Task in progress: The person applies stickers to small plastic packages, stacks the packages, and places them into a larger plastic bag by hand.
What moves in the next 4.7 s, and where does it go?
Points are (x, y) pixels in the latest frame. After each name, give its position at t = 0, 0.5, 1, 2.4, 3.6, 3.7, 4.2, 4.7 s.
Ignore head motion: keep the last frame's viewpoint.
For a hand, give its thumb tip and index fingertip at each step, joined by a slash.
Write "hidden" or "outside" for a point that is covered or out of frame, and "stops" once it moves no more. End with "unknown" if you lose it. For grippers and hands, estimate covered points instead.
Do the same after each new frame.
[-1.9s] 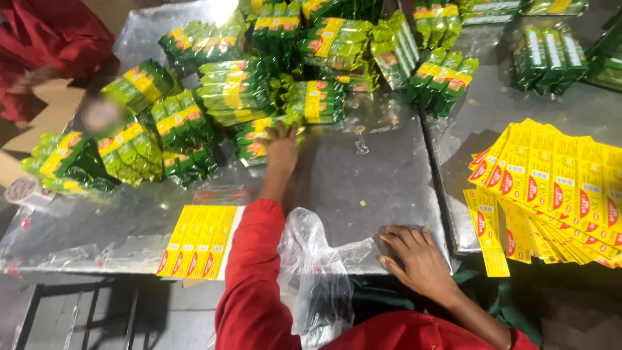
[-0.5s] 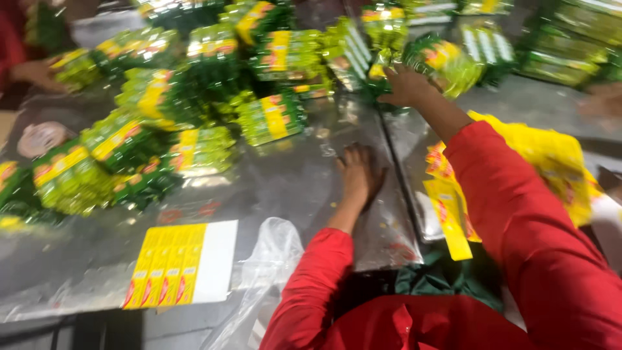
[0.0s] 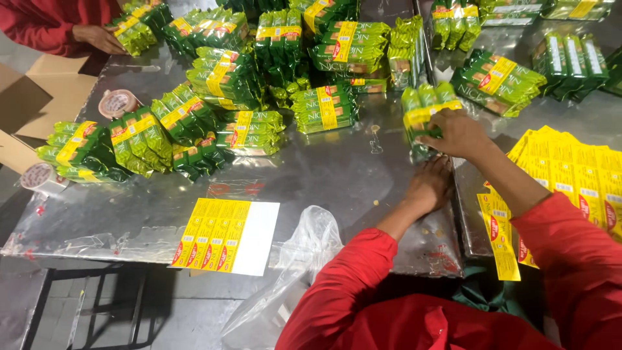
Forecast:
green biscuit bundle with yellow label: (431, 115) (405, 129) (328, 102) (308, 89) stops
green biscuit bundle with yellow label: (499, 83) (499, 83) (499, 83) (320, 108) (287, 56) stops
green biscuit three-pack: (571, 64) (571, 64) (571, 64) (571, 64) (515, 45) (477, 59) (406, 119) (404, 120)
left hand: (451, 188)/(450, 162) (456, 192)/(452, 167) (454, 200)/(450, 179) (453, 183)/(446, 175) (448, 167)/(445, 133) (449, 158)/(441, 121) (428, 149)/(406, 128) (431, 148)/(404, 129)
right hand: (419, 143)/(431, 123) (405, 155)/(414, 105) (353, 131)/(333, 75) (358, 132)/(319, 98) (506, 84)/(516, 43) (477, 100)/(481, 59) (454, 121)/(449, 97) (541, 98)/(561, 98)

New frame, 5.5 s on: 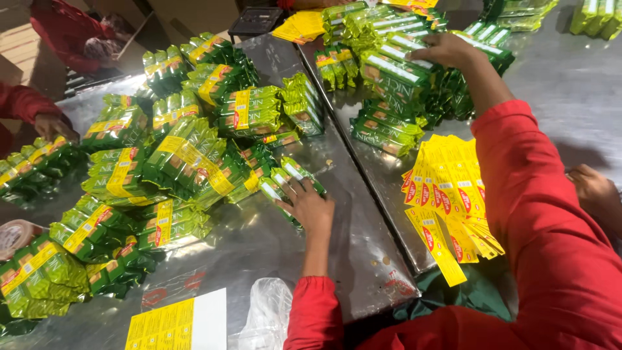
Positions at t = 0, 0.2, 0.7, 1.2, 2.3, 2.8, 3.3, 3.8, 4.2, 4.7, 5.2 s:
green biscuit three-pack: (292, 189) (293, 184) (301, 179) (291, 175) (279, 173) (271, 172) (279, 177) stops
green biscuit three-pack: (387, 132) (387, 132) (375, 135) (317, 188) (303, 181) (295, 177) (298, 199) stops
green biscuit three-pack: hidden hidden hidden (395, 137) (348, 216) (341, 231) (321, 221) (318, 218) (321, 243) stops
green biscuit three-pack: hidden hidden hidden hidden (382, 133) (382, 133) (340, 156) (366, 190) (364, 287) (353, 287) (362, 274)
left hand: (327, 194)/(304, 178) (332, 190)/(298, 174) (296, 187)/(288, 170) (283, 186)/(278, 173) (299, 203)/(286, 177) (299, 188)/(286, 176) (340, 243)/(318, 212) (304, 228)/(304, 198) (396, 321)/(363, 275) (316, 270)/(311, 259) (334, 282)/(312, 265)
right hand: (411, 59)/(428, 38) (405, 58)/(424, 39) (371, 120)/(360, 88) (312, 215)/(313, 175) (350, 222)/(362, 181) (329, 228)/(341, 191) (337, 175)/(343, 157) (357, 233)/(358, 198) (384, 272)/(385, 236) (395, 276)/(384, 246) (376, 292)/(371, 253)

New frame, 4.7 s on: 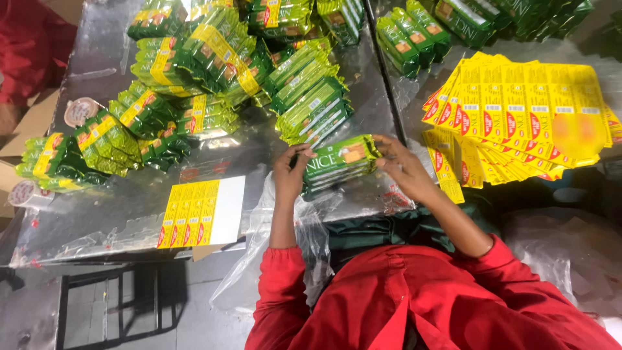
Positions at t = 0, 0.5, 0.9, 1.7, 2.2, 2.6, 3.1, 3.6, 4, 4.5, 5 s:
green biscuit three-pack: (306, 89) (306, 89) (306, 89) (306, 89) (306, 89) (306, 89) (306, 89) (321, 82) (308, 88) stops
green biscuit three-pack: (316, 117) (316, 117) (316, 117) (316, 123) (284, 155) (296, 152) (303, 175) (361, 102) (322, 115) (317, 110) (317, 110)
green biscuit three-pack: (338, 164) (350, 159) (321, 152) (327, 167) (352, 197) (349, 186) (354, 191) (350, 189) (331, 166) (321, 133) (327, 126)
left hand: (312, 153)/(310, 145) (326, 166)/(312, 154) (314, 173)/(300, 152) (303, 140)/(290, 112) (248, 142)/(266, 122) (310, 146)/(291, 121) (294, 186)/(289, 155) (352, 120)/(341, 90) (298, 128)/(299, 97) (305, 138)/(279, 104) (311, 136)/(292, 102)
right hand: (379, 164)/(376, 139) (363, 182)/(367, 150) (355, 195)/(347, 171) (350, 178)/(336, 148) (383, 197)/(359, 175) (373, 193)/(354, 162) (380, 198)/(361, 170) (375, 198)/(357, 167) (356, 173)/(339, 143) (330, 90)/(334, 54) (398, 57)/(426, 14)

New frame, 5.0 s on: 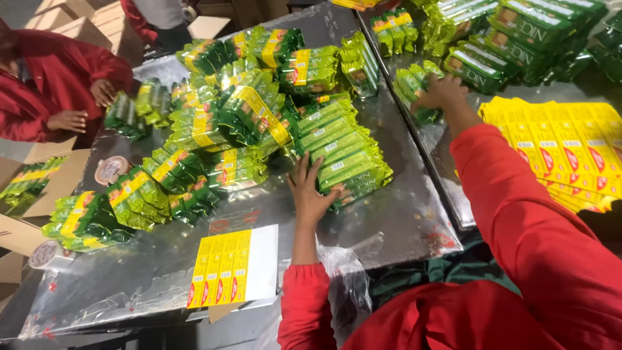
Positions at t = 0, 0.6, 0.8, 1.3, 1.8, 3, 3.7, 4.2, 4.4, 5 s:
green biscuit three-pack: (420, 90) (397, 182) (395, 196) (373, 203) (370, 196) (373, 202) stops
green biscuit three-pack: (478, 66) (478, 66) (478, 66) (478, 66) (478, 66) (400, 113) (387, 214) (385, 214) (381, 211) (386, 221)
green biscuit three-pack: hidden hidden hidden hidden hidden (442, 79) (442, 79) (431, 81) (430, 84) (425, 126)
left hand: (342, 189)/(322, 158) (417, 227)/(385, 180) (397, 230)/(367, 183) (359, 213)/(366, 173) (358, 206)/(337, 179) (355, 206)/(335, 178) (374, 237)/(355, 203) (372, 222)/(354, 202) (370, 224)/(350, 205) (364, 220)/(335, 200)
right hand: (413, 112)/(434, 76) (402, 226)/(419, 171) (396, 275)/(408, 209) (418, 258)/(407, 223) (427, 136)/(427, 103) (406, 138)/(408, 81) (448, 199)/(449, 159) (429, 91)/(453, 54) (422, 99)/(452, 63) (488, 140)/(456, 138)

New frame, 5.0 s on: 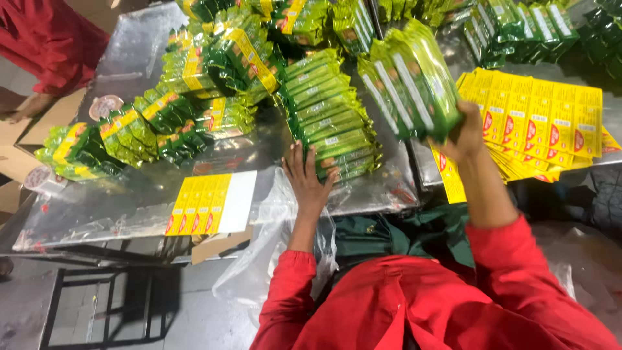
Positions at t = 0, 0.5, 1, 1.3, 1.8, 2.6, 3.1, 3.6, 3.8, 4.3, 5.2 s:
green biscuit three-pack: (410, 84) (376, 170) (370, 189) (366, 184) stops
yellow sticker strip: (448, 175) (448, 175) (448, 175) (442, 161) (405, 193) (381, 240) (373, 254) (376, 234) (369, 265) stops
left hand: (339, 170)/(313, 146) (368, 195)/(357, 165) (350, 192)/(338, 165) (350, 197)/(331, 164) (394, 217)/(396, 199) (389, 230)/(387, 215) (391, 228)/(391, 223) (389, 235)/(390, 227) (389, 237)/(392, 230) (391, 240)/(392, 239) (391, 241)/(392, 239)
right hand: (466, 102)/(438, 99) (372, 251)/(371, 207) (371, 245)/(365, 210) (419, 208)/(422, 179) (414, 232)/(411, 224) (416, 213)/(417, 198) (400, 226)/(400, 220) (398, 233)/(397, 222) (400, 238)/(398, 226) (404, 239)/(399, 229) (400, 243)/(399, 230)

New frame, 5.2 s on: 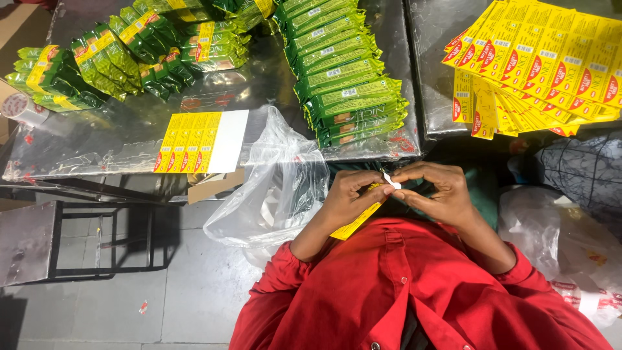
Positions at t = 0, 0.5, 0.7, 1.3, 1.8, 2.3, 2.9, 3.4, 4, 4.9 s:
yellow sticker strip: (360, 214) (361, 215) (361, 213) (361, 215) (361, 217) (361, 217) (394, 201) (353, 193) (381, 178) (381, 157)
white sticker backing strip: hidden hidden hidden hidden hidden hidden (431, 172) outside hidden hidden
left hand: (389, 189)/(389, 187) (385, 187)/(388, 186) (386, 186)/(390, 184) (388, 188)/(389, 189) (389, 190)/(391, 189) (390, 189)/(385, 190) (385, 206)/(391, 201) (320, 192)/(350, 185) (372, 163)/(358, 163) (345, 155)/(341, 155)
right hand: (398, 191)/(398, 178) (400, 191)/(399, 177) (402, 189)/(400, 177) (400, 191)/(399, 179) (399, 193)/(398, 183) (402, 186)/(397, 178) (479, 140)/(475, 143) outside (591, 201)/(613, 191) (408, 169)/(411, 153)

